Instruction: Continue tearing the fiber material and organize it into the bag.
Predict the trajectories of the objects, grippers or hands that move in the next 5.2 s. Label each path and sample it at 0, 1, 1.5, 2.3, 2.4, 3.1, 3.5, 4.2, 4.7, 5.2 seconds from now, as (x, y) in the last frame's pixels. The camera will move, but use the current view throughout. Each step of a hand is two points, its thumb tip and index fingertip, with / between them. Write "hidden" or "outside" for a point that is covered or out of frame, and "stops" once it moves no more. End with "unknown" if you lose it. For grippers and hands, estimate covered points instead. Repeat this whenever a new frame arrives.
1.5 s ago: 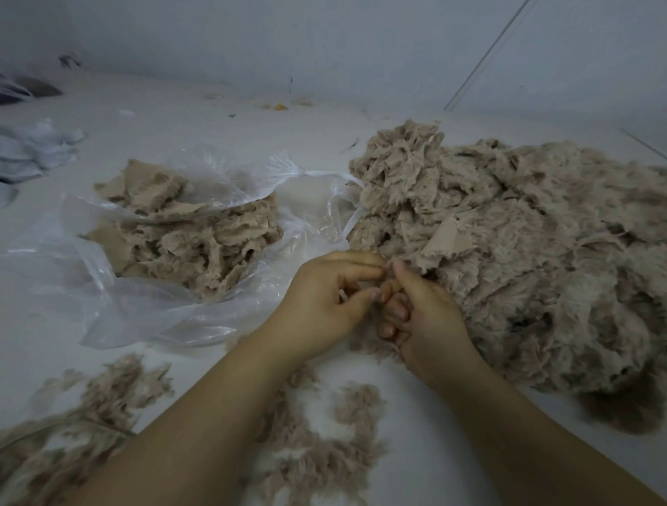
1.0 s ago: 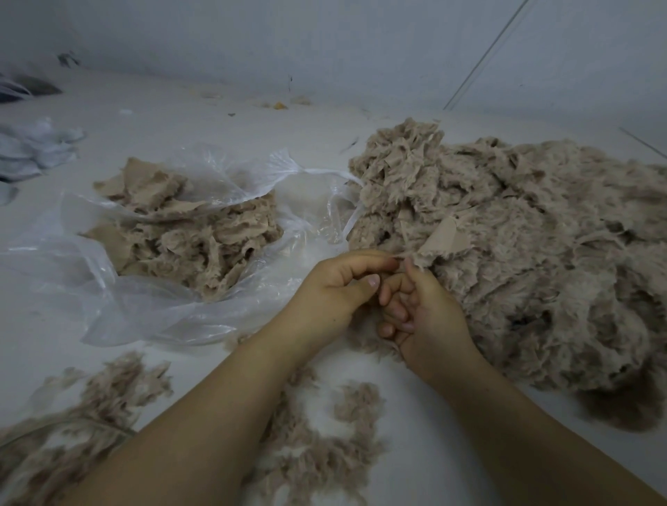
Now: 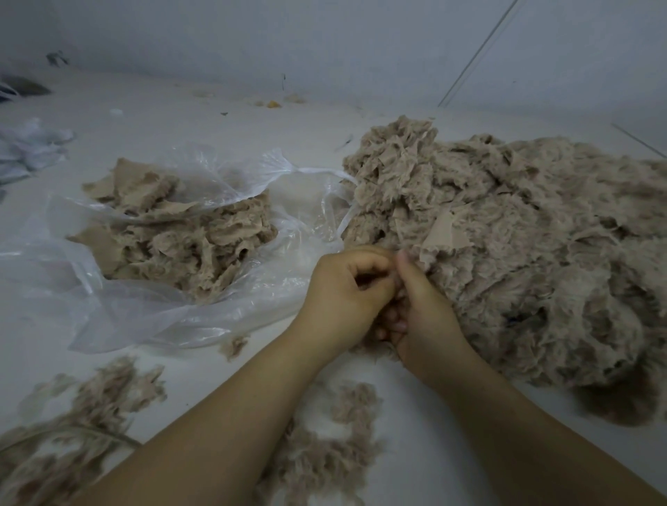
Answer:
beige fiber scrap: (442, 235) (384, 266) (371, 277) (360, 309) (358, 306) (361, 306) (354, 298) (371, 308) (387, 277) (361, 298)
left hand: (393, 274)/(403, 281) (364, 290)/(357, 283) (372, 282)/(364, 272) (351, 324)/(349, 320) (345, 319)/(343, 316) (365, 282)/(366, 295) (356, 273)/(356, 278) (379, 305)/(362, 294) (339, 266)/(333, 272) (363, 290)/(355, 275)
right hand: (398, 246)/(361, 284) (365, 282)/(355, 285) (381, 264)/(377, 289) (383, 263)/(387, 282) (385, 262)/(390, 278) (378, 267)/(380, 296) (375, 278)/(389, 289) (381, 273)/(385, 288) (387, 254)/(378, 286) (367, 277)/(383, 305)

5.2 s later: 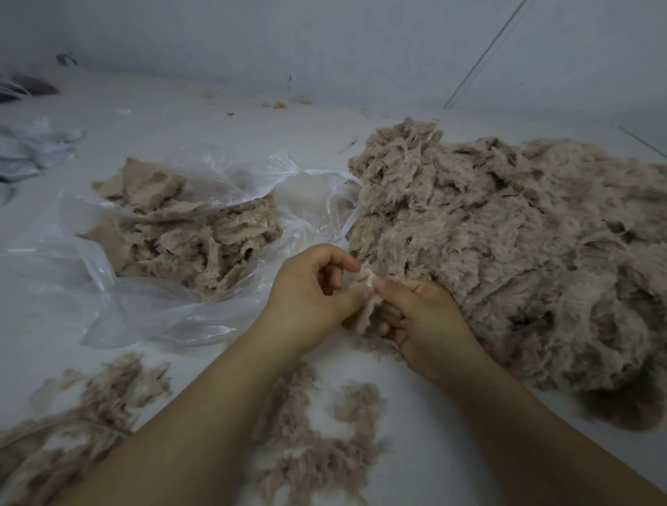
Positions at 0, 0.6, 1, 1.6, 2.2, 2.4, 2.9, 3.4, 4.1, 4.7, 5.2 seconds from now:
beige fiber scrap: (366, 298) (369, 306) (370, 318) (374, 303) (378, 294) (377, 289) (331, 248) (250, 226) stops
beige fiber scrap: hidden hidden hidden hidden hidden hidden hidden (411, 263) (350, 293) (363, 291) (372, 298)
left hand: (368, 291)/(359, 275) (372, 268)/(359, 282) (361, 272)/(363, 292) (380, 284)/(361, 313) (366, 323)/(354, 324) (346, 288)/(347, 298) (332, 259)/(337, 266) (389, 258)/(410, 255) (319, 301)/(332, 288) (382, 296)/(381, 272) (356, 283)/(355, 281)
right hand: (372, 277)/(387, 306) (373, 281)/(390, 313) (366, 281)/(355, 302) (379, 278)/(362, 296) (379, 273)/(390, 304) (387, 268)/(393, 304) (391, 263)/(379, 294) (401, 270)/(396, 304) (413, 252)/(394, 295) (370, 277)/(361, 298) (363, 282)/(345, 295)

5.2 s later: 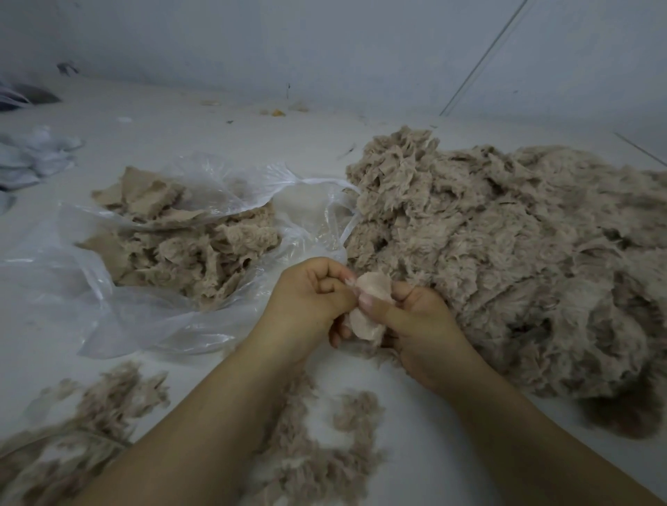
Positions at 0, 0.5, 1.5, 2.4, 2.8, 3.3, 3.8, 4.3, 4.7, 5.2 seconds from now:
beige fiber scrap: (370, 306) (370, 309) (375, 297) (232, 210) stops
beige fiber scrap: hidden hidden hidden hidden hidden (410, 244) (386, 276) (374, 285) (371, 311) (366, 308)
left hand: (354, 291)/(353, 289) (355, 275)/(351, 299) (378, 305)/(365, 344) (358, 280)/(377, 272) (387, 274)/(412, 255) (374, 261)/(399, 258) (368, 296)/(374, 300) (344, 290)/(350, 313) (372, 291)/(355, 277) (362, 290)/(348, 308)
right hand: (361, 290)/(344, 302) (374, 286)/(351, 303) (372, 279)/(367, 315) (387, 268)/(377, 303) (394, 268)/(381, 296) (413, 261)/(388, 305) (408, 262)/(388, 304) (380, 273)/(388, 306) (376, 287)/(381, 307) (364, 287)/(355, 298)

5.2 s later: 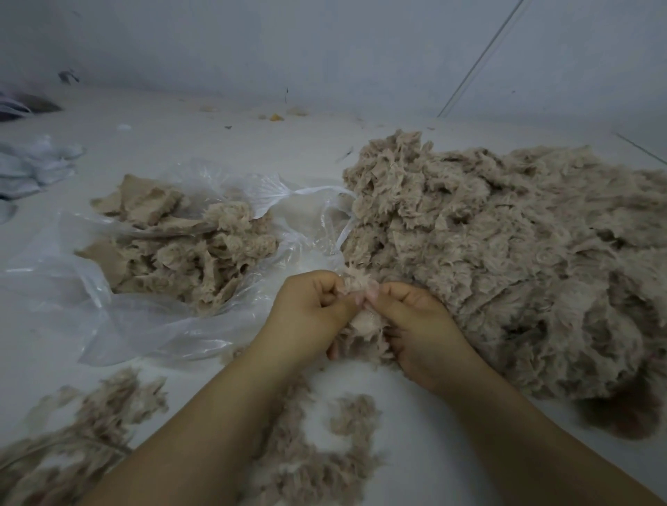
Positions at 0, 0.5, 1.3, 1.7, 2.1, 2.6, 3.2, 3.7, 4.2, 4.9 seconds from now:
beige fiber scrap: (363, 311) (363, 306) (370, 314) (362, 318) (365, 319) (365, 324) (371, 322) (372, 309) (369, 315) (367, 305)
left hand: (358, 294)/(344, 312) (355, 286)/(351, 296) (357, 300)/(353, 280) (335, 282)/(343, 294) (342, 272)/(347, 285) (347, 277)/(347, 292) (372, 285)/(353, 319) (364, 294)/(356, 313) (362, 335)/(326, 340) (381, 330)/(357, 341)
right hand: (360, 291)/(351, 302) (359, 293)/(348, 308) (370, 291)/(350, 299) (362, 301)/(355, 321) (365, 302)/(356, 320) (359, 302)/(354, 324) (365, 280)/(349, 304) (376, 281)/(354, 296) (371, 281)/(355, 300) (369, 286)/(358, 292)

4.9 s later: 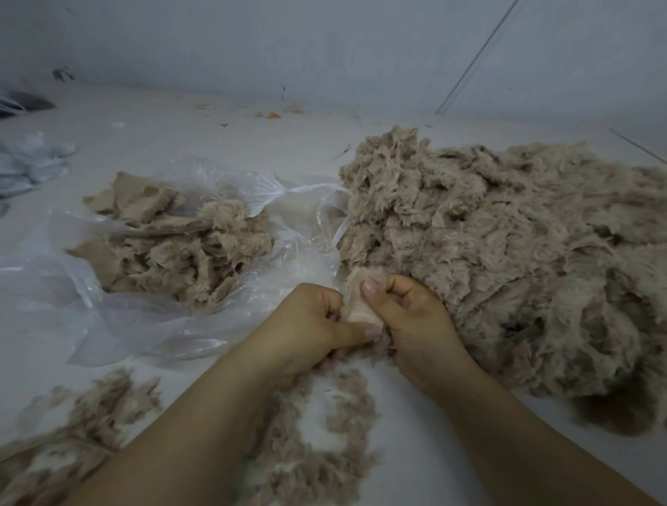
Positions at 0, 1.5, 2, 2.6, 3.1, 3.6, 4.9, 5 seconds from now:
beige fiber scrap: (363, 303) (351, 299) (196, 209) stops
beige fiber scrap: hidden hidden hidden hidden hidden (364, 309) (359, 291) (357, 293)
left hand: (377, 328)/(352, 339) (341, 283)/(341, 309) (336, 273)/(356, 270) (347, 286)/(369, 265) (351, 282)/(364, 254) (348, 296)/(331, 328) (363, 285)/(355, 275) (354, 284)/(350, 272)
right hand: (365, 284)/(354, 290) (358, 290)/(354, 306) (365, 282)/(369, 305) (368, 280)/(354, 287) (371, 278)/(357, 288) (373, 274)/(365, 294) (357, 286)/(363, 294) (363, 281)/(368, 299)

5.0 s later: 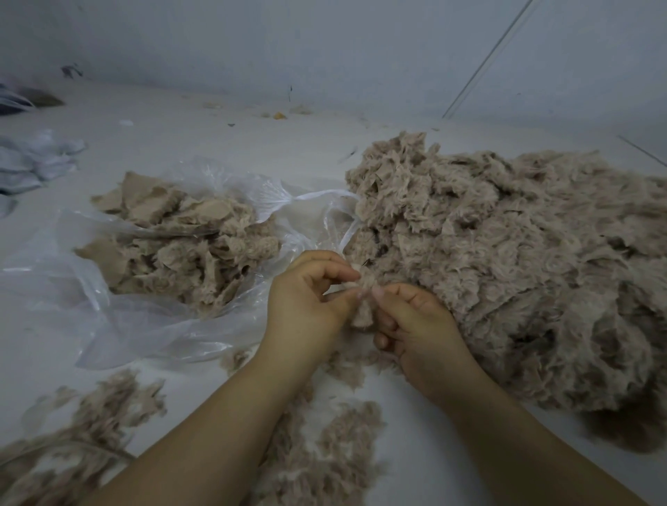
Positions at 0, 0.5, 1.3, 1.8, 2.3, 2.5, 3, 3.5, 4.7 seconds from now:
beige fiber scrap: (364, 299) (207, 210) stops
beige fiber scrap: hidden (368, 303) (361, 298) (364, 297) (349, 316) (357, 306) (361, 307) (241, 258) (241, 258)
left hand: (361, 291)/(357, 279) (382, 294)/(359, 288) (365, 304)/(377, 301) (364, 303)/(370, 300) (365, 289)/(365, 303) (360, 293)/(361, 299) (350, 281)/(350, 304) (319, 272)/(320, 268) (340, 288)/(332, 284)
right hand: (370, 287)/(375, 306) (356, 307)/(363, 310) (360, 296)/(364, 305) (368, 303)/(369, 311) (360, 314)/(370, 316) (370, 294)/(367, 317) (371, 283)/(359, 318) (378, 290)/(369, 310) (370, 291)/(373, 303)

